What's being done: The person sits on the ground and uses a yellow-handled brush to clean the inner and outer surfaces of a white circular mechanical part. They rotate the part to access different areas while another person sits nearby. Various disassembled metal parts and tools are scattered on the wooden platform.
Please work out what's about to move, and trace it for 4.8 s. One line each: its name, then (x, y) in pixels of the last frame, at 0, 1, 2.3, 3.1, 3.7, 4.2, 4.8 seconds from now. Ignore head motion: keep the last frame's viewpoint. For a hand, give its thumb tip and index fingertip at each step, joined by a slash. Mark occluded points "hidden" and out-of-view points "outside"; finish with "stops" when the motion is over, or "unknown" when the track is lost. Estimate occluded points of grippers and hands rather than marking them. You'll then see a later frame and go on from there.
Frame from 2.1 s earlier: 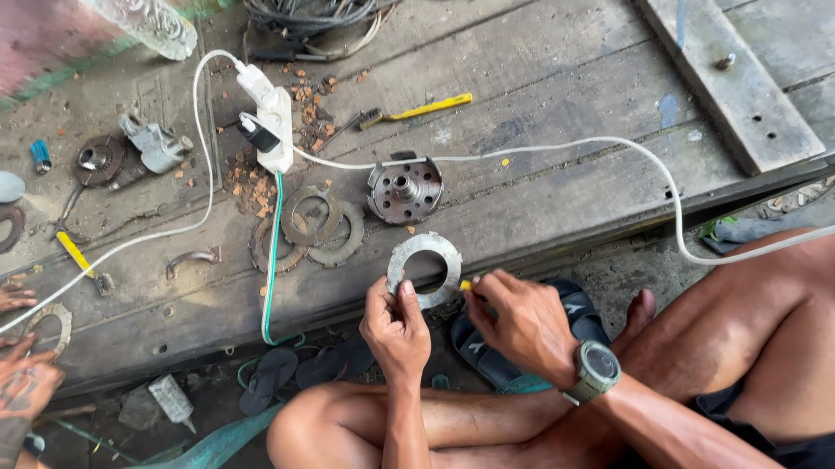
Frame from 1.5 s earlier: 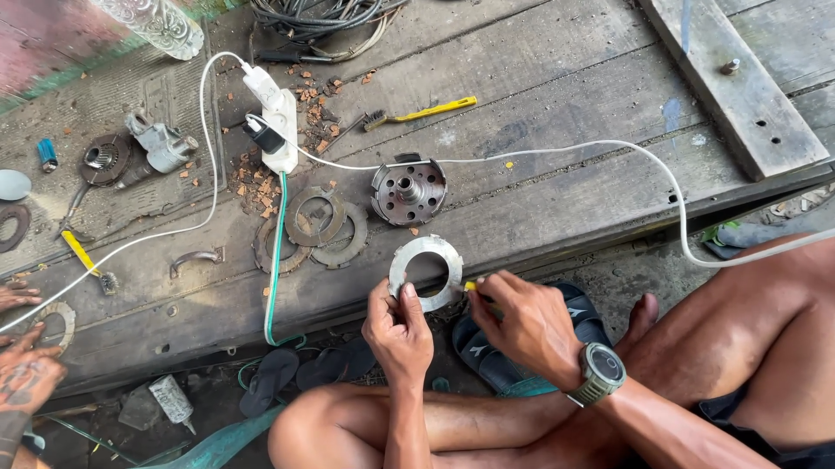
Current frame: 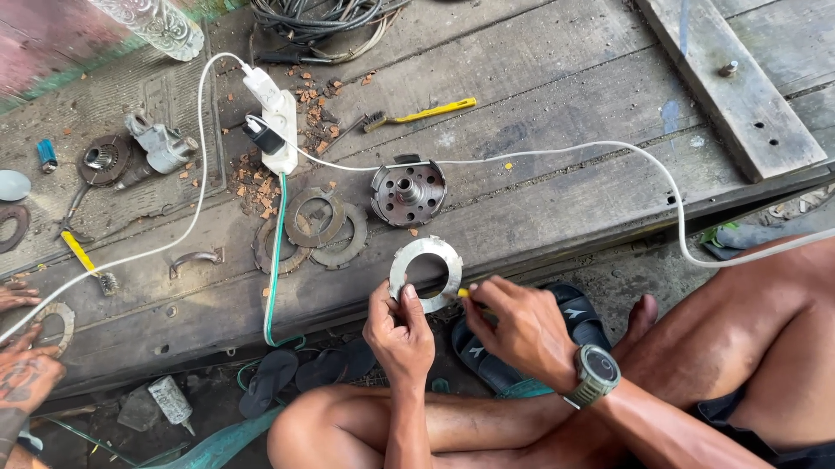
white metal clutch plate ring: (425, 274) (423, 271) (436, 271) (433, 279) (444, 286) (441, 289) (440, 302)
yellow utility knife: (467, 294) (482, 301) (493, 289) (501, 301) (504, 273) (500, 276) (487, 289)
left hand: (408, 289)/(403, 280) (404, 290)/(401, 279) (413, 305)/(414, 306) (395, 304)/(413, 314) (435, 304)/(427, 303) (423, 296)/(423, 301) (426, 318)/(419, 313)
right hand: (469, 301)/(480, 309) (466, 303)/(477, 301) (470, 306)/(475, 279) (472, 288)/(478, 298) (492, 284)/(505, 268) (493, 290)/(494, 264) (476, 299)/(469, 274)

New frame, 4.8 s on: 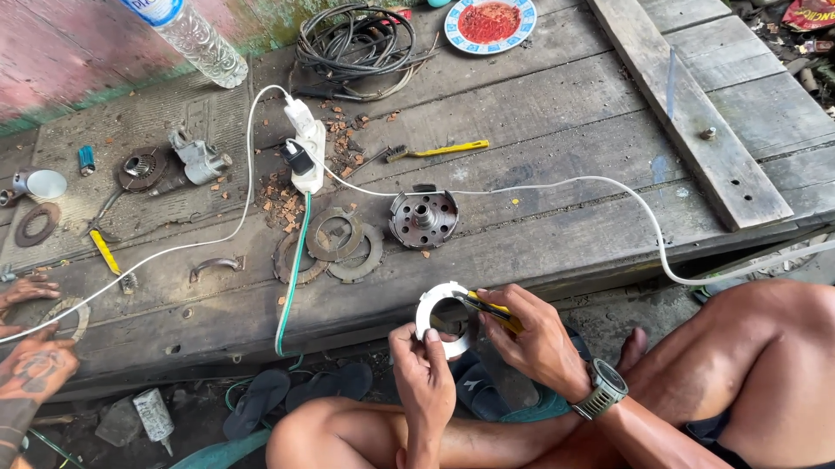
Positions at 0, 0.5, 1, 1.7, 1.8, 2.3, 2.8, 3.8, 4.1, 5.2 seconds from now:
white metal clutch plate ring: (447, 320) (446, 320) (441, 317) (449, 313) (450, 313) (459, 314) (444, 303) (432, 297) (440, 305) (458, 307)
yellow utility knife: (493, 309) (500, 306) (498, 307) (497, 307) (495, 306) (500, 306) (551, 271) (622, 197) (646, 172) (490, 299)
left hand: (434, 335)/(427, 331) (431, 334)/(429, 315) (428, 335)/(425, 327) (434, 332)/(433, 323) (430, 330)/(433, 324) (440, 329)/(444, 317) (422, 326)/(423, 309) (419, 329)/(412, 310) (420, 330)/(407, 305) (446, 328)/(433, 307)
right hand: (482, 317)/(478, 294) (496, 317)/(484, 292) (490, 314)/(488, 297) (487, 314)/(484, 296) (488, 314)/(483, 296) (491, 314)/(485, 295) (542, 287)/(540, 251) (625, 326)/(643, 277) (649, 190)/(614, 159) (485, 308)/(484, 288)

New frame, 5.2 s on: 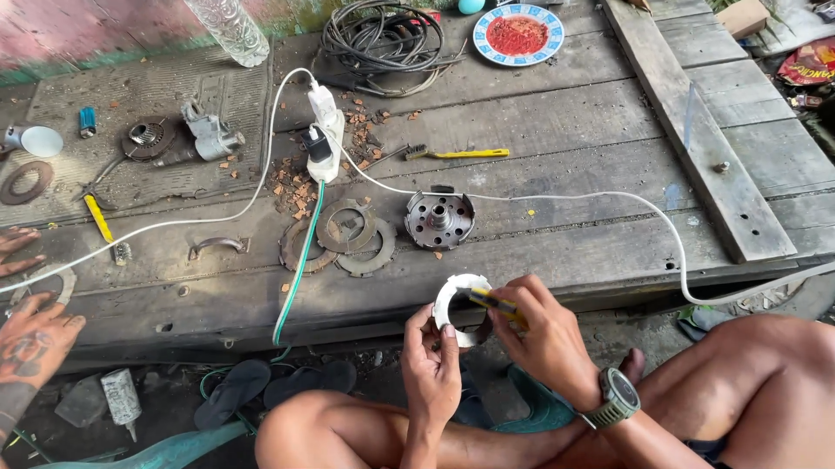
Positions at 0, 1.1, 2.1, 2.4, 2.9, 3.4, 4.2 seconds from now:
left hand: (450, 330)/(438, 308) (456, 339)/(443, 323) (461, 344)/(449, 331) stops
right hand: (494, 313)/(494, 293) (491, 320)/(493, 308) (495, 316)/(499, 304) (495, 313)/(499, 301) (495, 316)/(497, 301) (492, 325)/(492, 311) (494, 324)/(495, 310)

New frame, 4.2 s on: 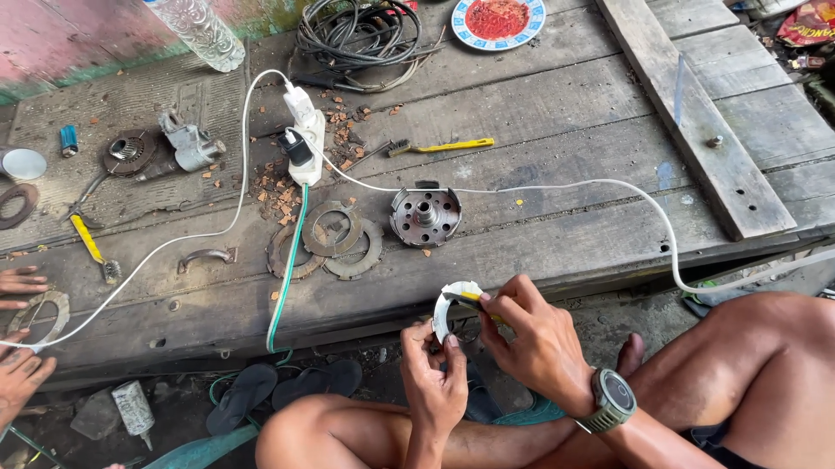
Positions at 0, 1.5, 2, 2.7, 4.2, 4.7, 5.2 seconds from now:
yellow utility knife: (474, 300) (475, 295) (474, 301) (476, 295) (462, 316) (467, 320) (467, 311)
right hand: (484, 317)/(483, 303) (487, 315)/(487, 302) (486, 323)/(485, 309) (489, 313)/(489, 303) (477, 341)/(465, 317) (475, 337)/(468, 321) (478, 333)/(465, 307)

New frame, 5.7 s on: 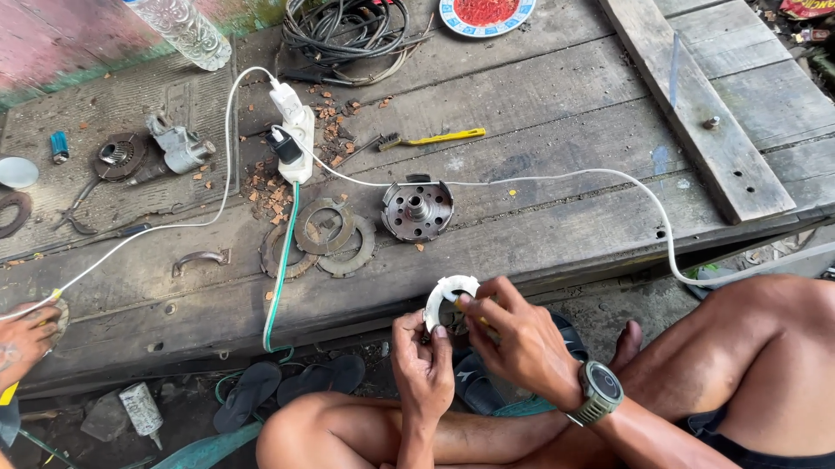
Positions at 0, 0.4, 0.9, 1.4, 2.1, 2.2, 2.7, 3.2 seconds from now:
yellow utility knife: (467, 307) (478, 315) (476, 313) (476, 319) (476, 319) (483, 312) (478, 322) (474, 321)

